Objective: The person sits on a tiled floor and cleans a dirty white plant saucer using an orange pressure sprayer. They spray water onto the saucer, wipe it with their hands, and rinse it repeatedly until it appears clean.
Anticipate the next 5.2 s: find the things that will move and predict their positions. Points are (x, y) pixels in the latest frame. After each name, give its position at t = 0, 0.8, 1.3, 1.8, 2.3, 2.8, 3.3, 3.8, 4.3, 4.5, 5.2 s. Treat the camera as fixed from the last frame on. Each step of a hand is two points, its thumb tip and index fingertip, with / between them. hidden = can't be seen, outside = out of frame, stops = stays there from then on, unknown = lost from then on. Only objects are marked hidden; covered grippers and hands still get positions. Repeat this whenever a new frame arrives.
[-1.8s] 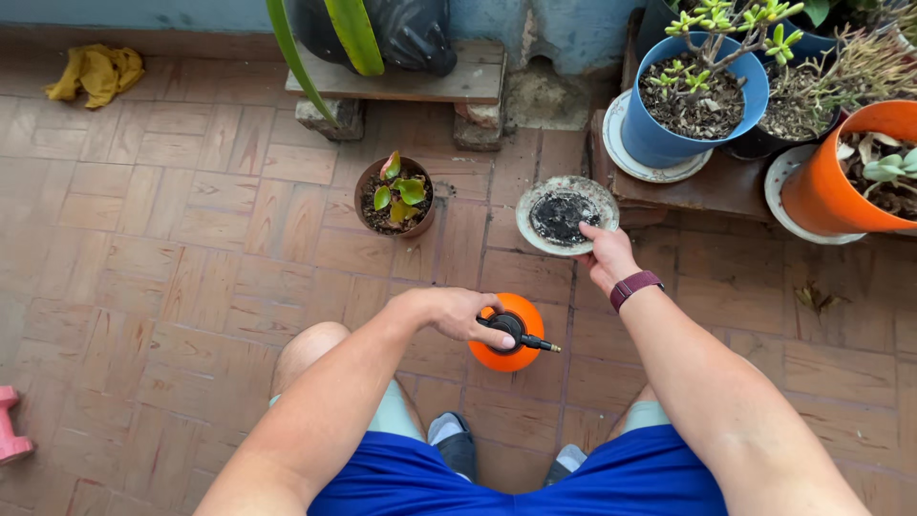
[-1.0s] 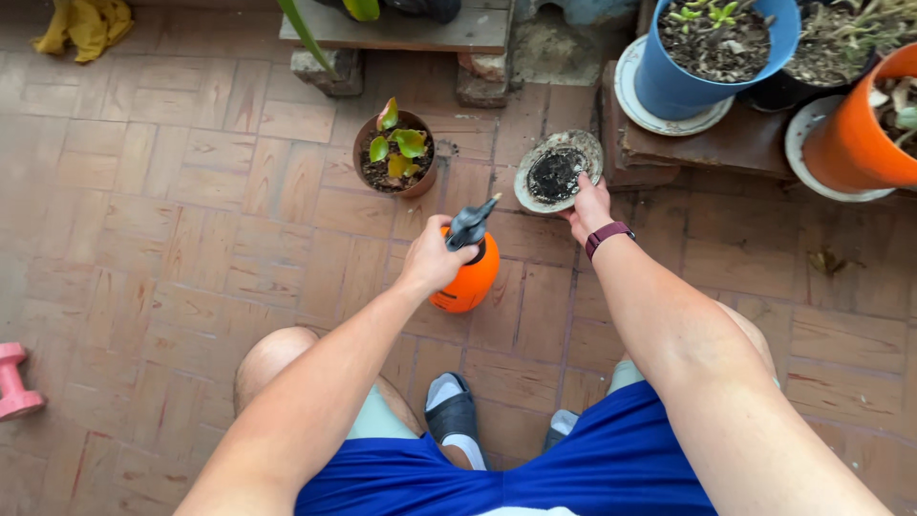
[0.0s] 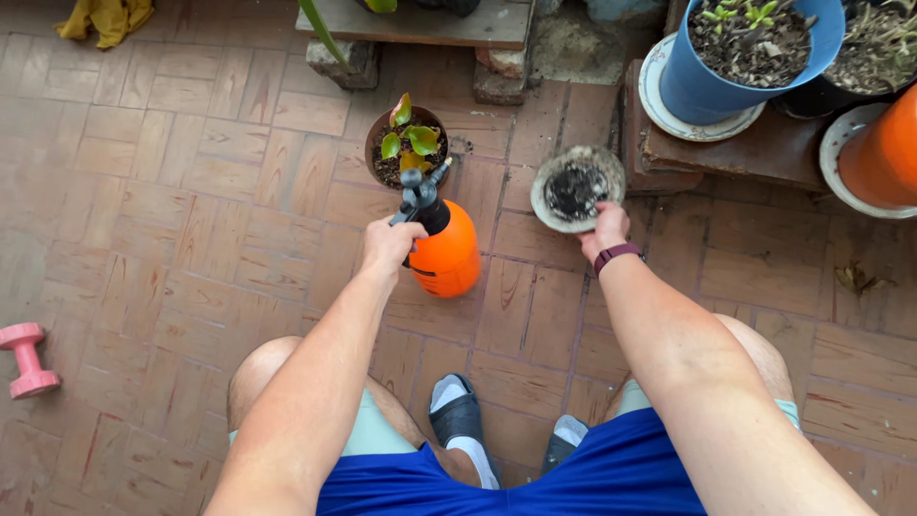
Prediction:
dirty white plant saucer: (577, 189) (628, 232) (687, 257) (721, 267) (709, 262) (706, 270) (691, 278) (676, 287) (569, 226) (551, 200) (540, 132)
orange pressure sprayer: (438, 241) (413, 236) stops
left hand: (425, 234)/(419, 236) (573, 278)/(573, 274) (655, 262)/(664, 256) (703, 265)/(712, 258) (714, 270)/(726, 266) (705, 207)/(712, 209) (702, 219)/(701, 206) (691, 215)/(690, 211) (556, 195)/(552, 200) (547, 217)/(540, 215) (354, 199)/(352, 194)
right hand: (595, 201)/(603, 199) (654, 245)/(647, 248) (718, 266)/(708, 270) (757, 278)/(738, 273) (752, 273)/(746, 274) (752, 283)/(747, 282) (741, 299)/(736, 298) (723, 301)/(718, 303) (607, 218)/(613, 220) (577, 207)/(583, 203) (584, 140)/(585, 128)

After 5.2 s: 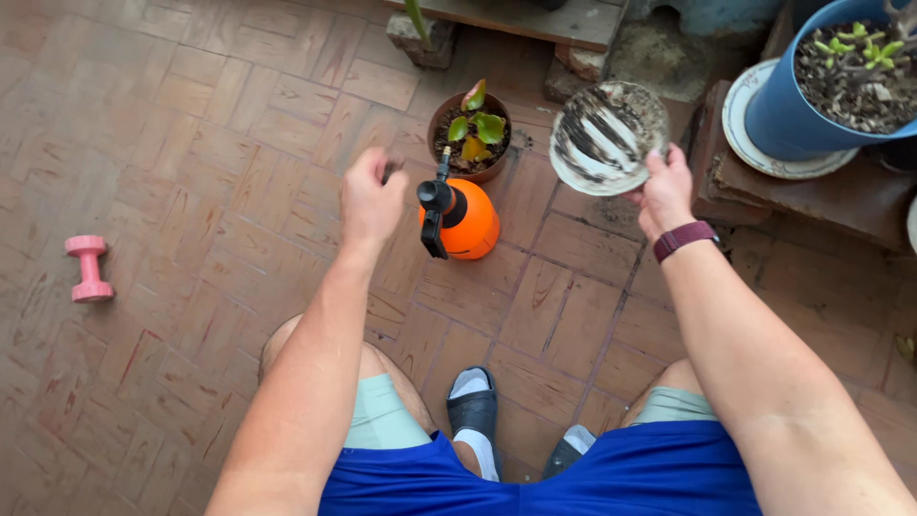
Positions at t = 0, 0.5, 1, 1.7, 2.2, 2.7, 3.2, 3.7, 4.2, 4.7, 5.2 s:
dirty white plant saucer: (609, 138) (612, 173) (625, 186) (607, 208) (615, 214) (624, 205) (633, 197) (629, 186) stops
orange pressure sprayer: (457, 218) (458, 222) (473, 277) (499, 269) (505, 271) (507, 272) (509, 271) (488, 272) (484, 272) (501, 265) (469, 269)
left hand: (415, 174)/(414, 168) (450, 219)/(443, 236) (478, 258)/(468, 270) (501, 257)/(496, 269) (526, 245)/(509, 275) (517, 254)/(511, 271) (507, 262)/(515, 270) (490, 254)/(495, 257) (486, 260)/(492, 264) (495, 254)/(501, 256) (464, 257)/(469, 260)
right hand: (655, 153)/(658, 141) (649, 169)/(656, 161) (661, 183)/(667, 174) (635, 203)/(639, 193) (642, 210)/(648, 202) (655, 203)/(663, 195) (666, 200)/(673, 191) (668, 204)/(672, 199) stops

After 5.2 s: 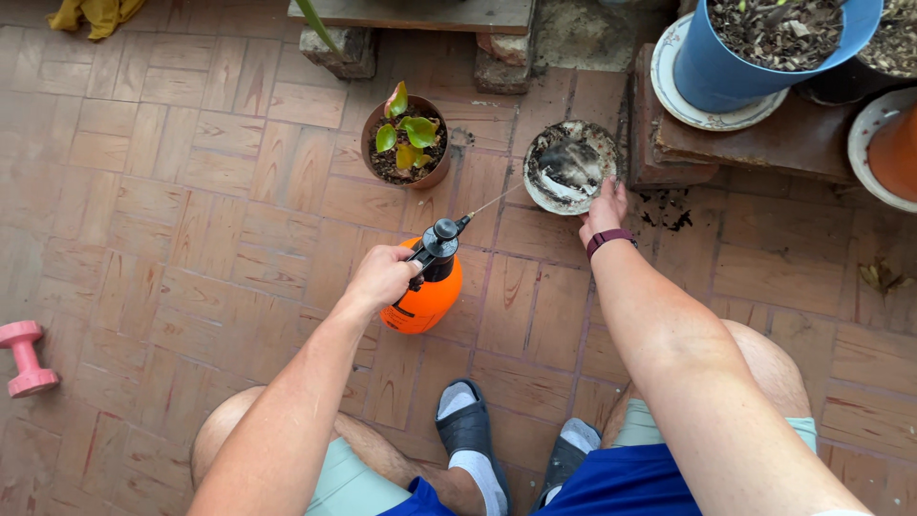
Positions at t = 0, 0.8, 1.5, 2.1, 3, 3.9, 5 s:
dirty white plant saucer: (570, 168) (564, 152) (567, 135) (562, 135) (572, 200) (558, 197) (569, 194)
orange pressure sprayer: (424, 281) (444, 254) (419, 255) (389, 240) stops
left hand: (416, 270)/(423, 271) (414, 255)/(426, 249) (378, 260)/(389, 254) (339, 252)/(349, 239) (582, 244)/(587, 208) (586, 205)/(598, 163) (561, 209)/(549, 170)
right hand: (613, 174)/(616, 175) (606, 161)/(608, 162) (612, 146)/(616, 143) (610, 142)/(611, 139) (627, 204)/(622, 203) (620, 186)/(605, 183) (621, 185)/(615, 187)

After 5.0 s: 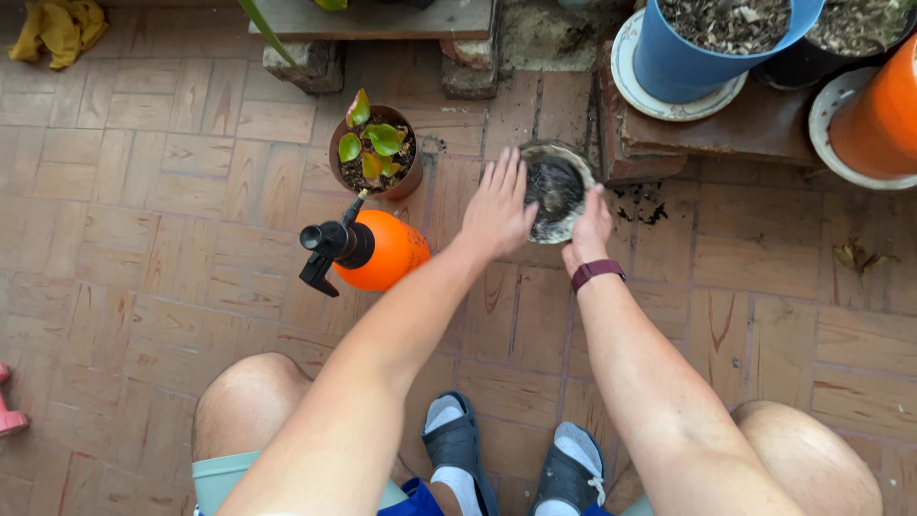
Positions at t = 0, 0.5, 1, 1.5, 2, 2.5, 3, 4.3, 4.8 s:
dirty white plant saucer: (547, 192) (545, 176) (544, 175) (539, 183) (536, 199) (551, 185) (539, 197) (565, 198) (552, 202)
left hand: (540, 207)/(525, 168) (569, 205)/(550, 163) (571, 219)/(572, 175) (580, 207)/(587, 162) (571, 196)/(580, 159) (563, 237)/(572, 206) (544, 208)/(526, 179) (528, 203)/(525, 209) (515, 218)/(507, 218)
right hand: (597, 178)/(593, 182) (605, 176)/(597, 173) (608, 171)/(595, 169) (601, 171)/(583, 171) (598, 182)/(583, 187) (607, 183)/(601, 187) (588, 180)/(587, 184) (590, 208)/(602, 196) (578, 220)/(593, 211)

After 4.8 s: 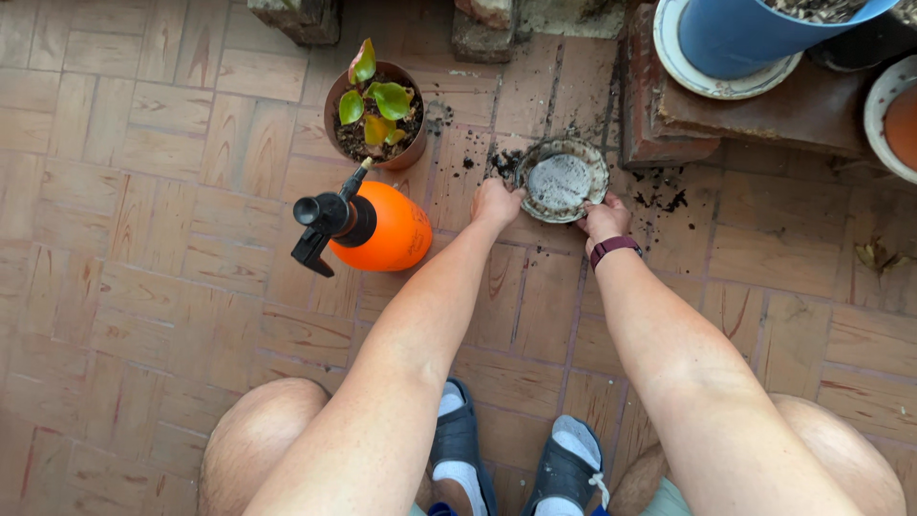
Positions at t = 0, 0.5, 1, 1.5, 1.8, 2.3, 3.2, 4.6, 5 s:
left hand: (523, 195)/(514, 195) (522, 175)/(509, 178) (330, 204)/(309, 188) (288, 200)/(269, 191) (341, 201)/(330, 202) (339, 203)/(327, 199) (272, 192)/(261, 198) (309, 193)/(308, 186) (350, 205)/(343, 200)
right hand: (585, 200)/(600, 192) (592, 132)/(582, 130) (372, 217)/(370, 196) (329, 242)/(329, 206) (339, 229)/(341, 195) (344, 229)/(349, 194) (332, 245)/(332, 210) (332, 242)/(339, 205) (331, 243)/(340, 208)

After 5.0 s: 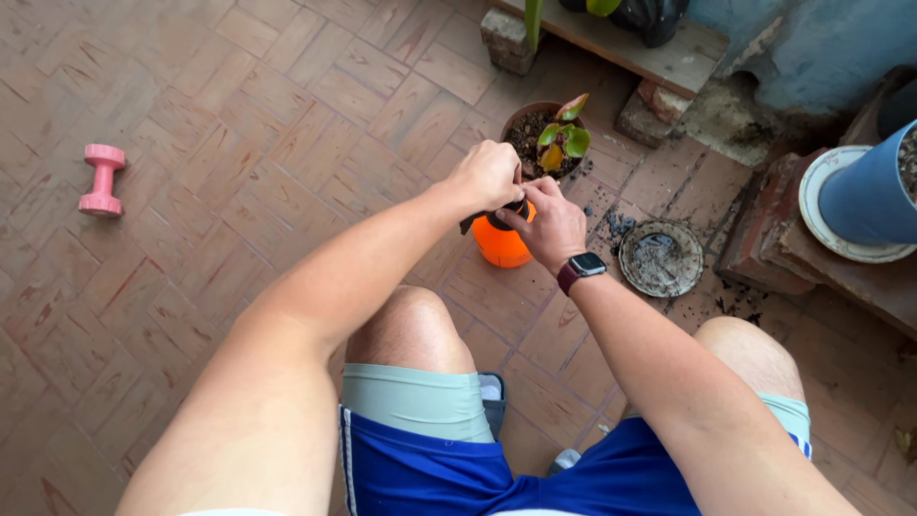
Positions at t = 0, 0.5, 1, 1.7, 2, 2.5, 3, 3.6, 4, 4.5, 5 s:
left hand: (521, 196)/(517, 190) (521, 192)/(516, 188) (526, 185)/(523, 180) (528, 182)/(524, 178) (515, 157)/(518, 144) (512, 144)/(512, 134) (504, 146)/(504, 138) (502, 148)/(505, 142) (507, 169)/(508, 168) (512, 176)/(513, 175) (511, 187)/(512, 184)

